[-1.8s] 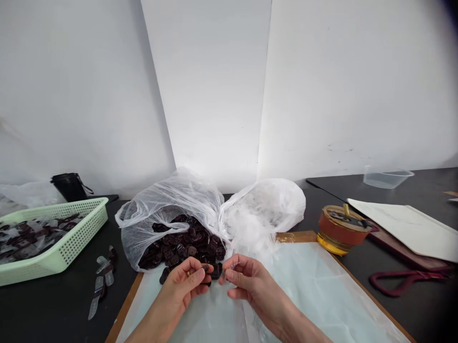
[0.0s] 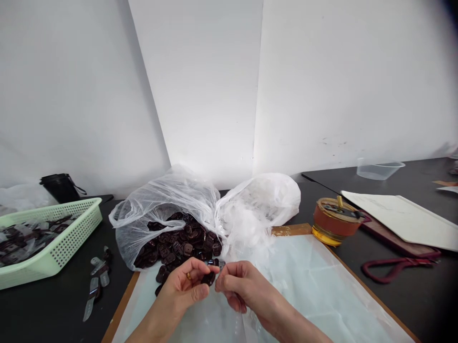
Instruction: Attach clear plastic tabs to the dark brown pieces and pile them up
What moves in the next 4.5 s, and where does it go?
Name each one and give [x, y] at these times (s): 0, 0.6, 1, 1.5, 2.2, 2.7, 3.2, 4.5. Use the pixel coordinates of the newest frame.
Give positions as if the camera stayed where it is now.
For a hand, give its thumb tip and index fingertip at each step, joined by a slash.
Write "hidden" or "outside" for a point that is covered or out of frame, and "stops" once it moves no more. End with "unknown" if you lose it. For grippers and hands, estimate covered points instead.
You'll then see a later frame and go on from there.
clear plastic tab: [217, 275] [217, 274] [218, 275] [215, 278] [211, 278] [205, 280] [211, 274] [218, 279]
left hand: [210, 284]/[208, 273] [209, 279]/[208, 272] [210, 285]/[208, 274] [211, 290]/[207, 276] [212, 289]/[208, 273] [213, 290]/[208, 259] [209, 278]/[208, 271] [218, 292]/[215, 274]
right hand: [221, 285]/[220, 291] [220, 284]/[220, 290] [222, 286]/[221, 291] [217, 284]/[219, 291] [214, 276]/[222, 272] [207, 284]/[204, 279] [212, 270]/[215, 274] [214, 279]/[220, 271]

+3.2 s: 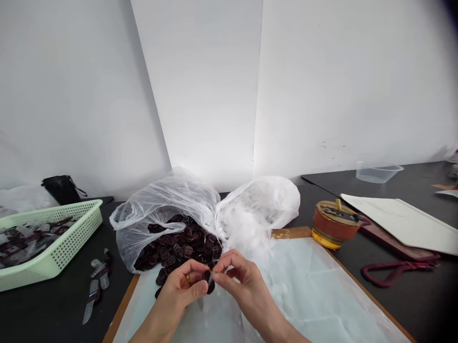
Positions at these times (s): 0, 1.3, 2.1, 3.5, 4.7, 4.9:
dark brown plastic piece: [207, 277] [212, 285] [216, 288] [212, 287] [101, 261] [101, 261]
clear plastic tab: [211, 276] [222, 281] [226, 281] [204, 286] [101, 255] [101, 255]
left hand: [209, 281]/[208, 274] [218, 295]/[215, 277] [220, 301]/[218, 283] [202, 284]/[197, 275] [142, 245]/[145, 240] [182, 252]/[184, 251]
right hand: [212, 273]/[215, 277] [214, 282]/[220, 274] [215, 291]/[223, 276] [216, 295]/[205, 282] [224, 274]/[214, 283] [217, 266]/[216, 268]

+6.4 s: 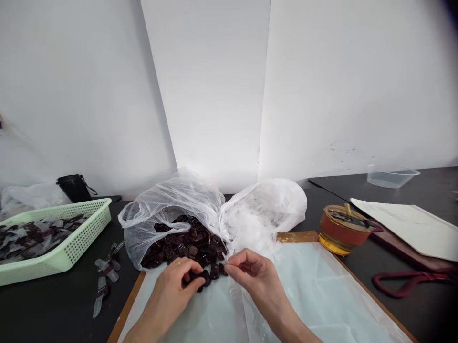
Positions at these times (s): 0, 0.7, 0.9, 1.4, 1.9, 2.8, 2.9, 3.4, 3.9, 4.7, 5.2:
dark brown plastic piece: [195, 277] [204, 273] [206, 274] [207, 277] stops
clear plastic tab: [224, 263] [214, 272] [213, 275] stops
left hand: [201, 279]/[203, 276] [206, 275]/[201, 270] [206, 274]/[203, 269] [208, 275]/[204, 269] [210, 279]/[204, 272] [211, 282]/[206, 273] [211, 282]/[206, 273] [211, 280]/[204, 274] [212, 282]/[205, 274] [213, 283]/[206, 275] [214, 285]/[207, 276]
right hand: [225, 264]/[231, 270] [220, 275]/[219, 279] [221, 278]/[219, 284] [222, 277]/[220, 284] [223, 278]/[220, 285] [226, 281]/[224, 289] [225, 281]/[223, 288] [221, 276]/[220, 283] [215, 278]/[224, 280] [216, 280]/[226, 283] [217, 281]/[229, 282]

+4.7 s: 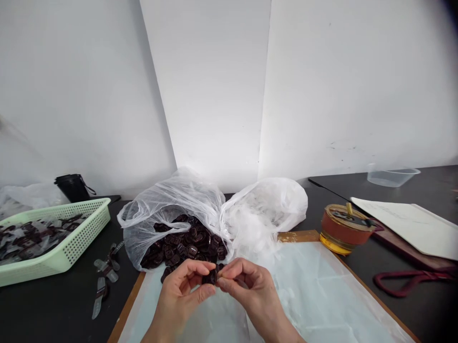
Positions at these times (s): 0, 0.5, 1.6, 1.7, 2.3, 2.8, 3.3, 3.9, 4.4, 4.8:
left hand: [214, 284]/[207, 276] [215, 286]/[208, 277] [215, 290]/[213, 277] [216, 291]/[213, 277] [216, 291]/[211, 272] [216, 293]/[212, 273] [214, 290]/[205, 266] [217, 295]/[210, 263] [219, 288]/[211, 269] [220, 287]/[217, 274]
right hand: [217, 281]/[227, 284] [218, 283]/[230, 283] [219, 277]/[224, 275] [220, 278]/[225, 276] [219, 279]/[219, 279] [218, 280]/[224, 279] [213, 281]/[217, 284] [217, 288]/[209, 289] [223, 285]/[218, 296] [228, 290]/[223, 296]

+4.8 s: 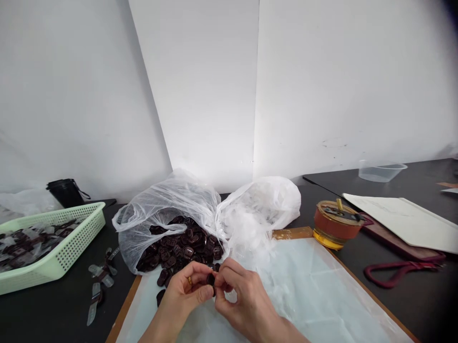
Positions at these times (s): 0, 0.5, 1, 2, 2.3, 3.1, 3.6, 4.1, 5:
clear plastic tab: [215, 282] [214, 283] [213, 274] [211, 271] [214, 277] [214, 280] [213, 278] [209, 278] [207, 283]
left hand: [215, 286]/[212, 274] [211, 286]/[215, 277] [209, 282]/[212, 272] [209, 282]/[208, 271] [210, 288]/[208, 273] [215, 294]/[212, 279] [211, 279]/[214, 273] [204, 273]/[196, 253] [208, 273]/[201, 293]
right hand: [223, 289]/[219, 295] [222, 282]/[220, 288] [218, 272]/[217, 273] [212, 274]/[213, 278] [211, 281]/[220, 272] [211, 281]/[221, 267] [213, 282]/[219, 272] [210, 300]/[205, 270] [217, 288]/[209, 279]

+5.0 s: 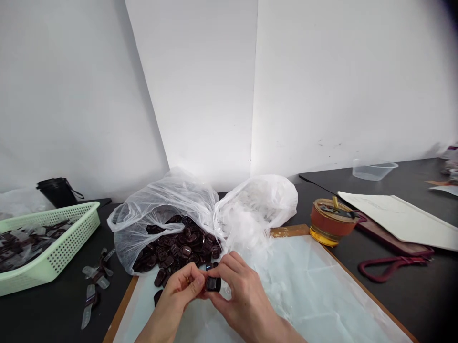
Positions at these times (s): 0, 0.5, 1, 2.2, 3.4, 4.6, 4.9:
dark brown plastic piece: [213, 284] [214, 285] [215, 286] [219, 285] [218, 294] [214, 284] [210, 279]
left hand: [206, 273]/[199, 293] [206, 273]/[198, 292] [206, 274]/[198, 294] [208, 287]/[217, 287] [208, 295]/[221, 297] [215, 302]/[219, 277] [211, 290]/[213, 275]
right hand: [216, 287]/[207, 279] [220, 287]/[212, 282] [221, 288]/[212, 285] [217, 292]/[214, 283] [226, 299]/[207, 281] [220, 296]/[211, 272] [214, 285]/[214, 263]

